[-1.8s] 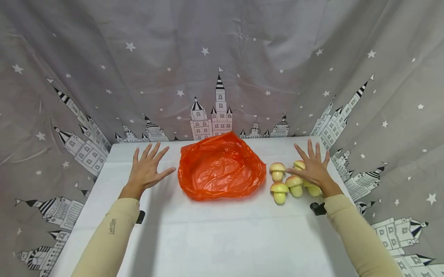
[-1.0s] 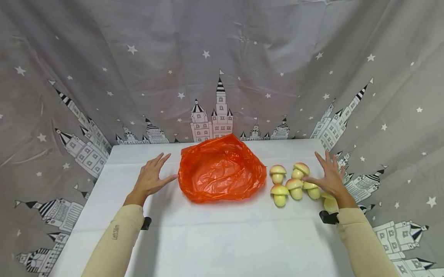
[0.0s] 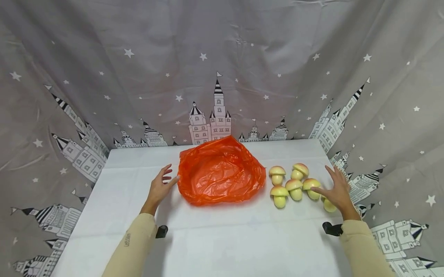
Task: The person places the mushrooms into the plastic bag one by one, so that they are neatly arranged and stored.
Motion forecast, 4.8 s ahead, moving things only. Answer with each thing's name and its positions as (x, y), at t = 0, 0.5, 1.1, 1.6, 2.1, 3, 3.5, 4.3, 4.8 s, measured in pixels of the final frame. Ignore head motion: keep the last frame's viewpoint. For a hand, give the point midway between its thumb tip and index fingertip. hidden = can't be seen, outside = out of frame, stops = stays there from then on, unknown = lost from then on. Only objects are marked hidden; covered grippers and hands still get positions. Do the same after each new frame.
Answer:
yellow toy mushroom with reddish cap: (330, 204) (330, 204) (330, 204) (330, 204) (330, 200) (331, 199) (333, 195) (321, 182) (309, 176)
right hand: (310, 176) (316, 183) (320, 188) (320, 191) (322, 195) (324, 193) (325, 188) (313, 176) (300, 170)

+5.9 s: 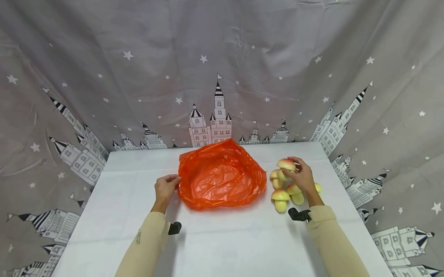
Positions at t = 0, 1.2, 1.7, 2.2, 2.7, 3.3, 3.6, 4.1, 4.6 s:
yellow toy mushroom with reddish cap: (285, 168) (263, 163) (255, 161) (247, 159) (236, 159) (224, 163) (220, 164) (213, 166) (209, 167)
right hand: (276, 163) (254, 158) (246, 157) (237, 155) (226, 156) (215, 158) (212, 159) (207, 161) (202, 162)

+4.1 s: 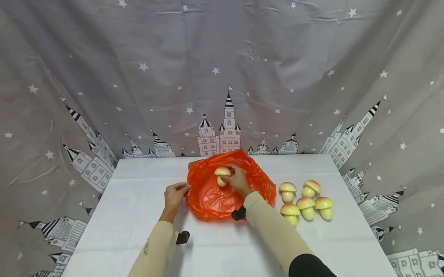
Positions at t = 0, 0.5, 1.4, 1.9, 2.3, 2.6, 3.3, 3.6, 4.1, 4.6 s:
right hand: (215, 170) (210, 171) (209, 170) (214, 170) (220, 174) (229, 177) (248, 181) (260, 180) (281, 185) (299, 188)

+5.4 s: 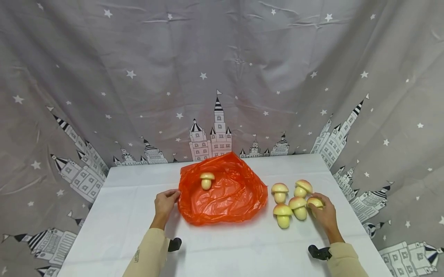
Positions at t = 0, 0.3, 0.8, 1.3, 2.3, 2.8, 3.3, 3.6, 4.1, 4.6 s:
yellow toy mushroom with reddish cap: (316, 205) (316, 207) (316, 206) (317, 206) (320, 199) (317, 196) (311, 191) (305, 189) (299, 185) (288, 182)
right hand: (302, 198) (303, 198) (305, 200) (306, 200) (311, 191) (307, 190) (300, 185) (295, 183) (289, 180) (279, 176)

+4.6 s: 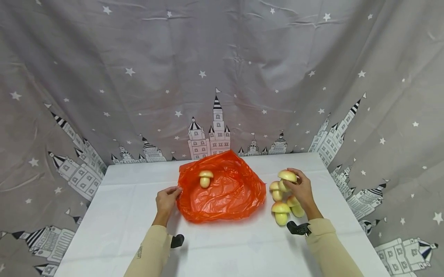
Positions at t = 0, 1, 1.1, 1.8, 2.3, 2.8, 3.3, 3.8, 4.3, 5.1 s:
yellow toy mushroom with reddish cap: (287, 180) (269, 176) (267, 176) (253, 175) (244, 173) (235, 174) (226, 175) (221, 177) (221, 178) (216, 179)
right hand: (277, 174) (259, 171) (257, 171) (244, 169) (236, 168) (227, 169) (218, 170) (214, 172) (213, 173) (210, 173)

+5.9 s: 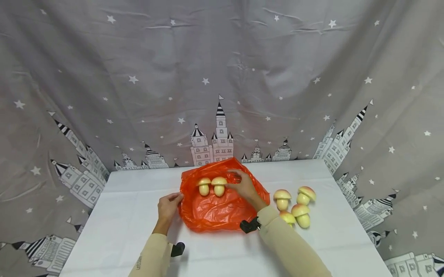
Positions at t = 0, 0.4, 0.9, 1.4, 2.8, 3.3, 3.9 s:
right hand: (218, 177) (233, 175) (248, 175) (263, 175) (298, 189) stops

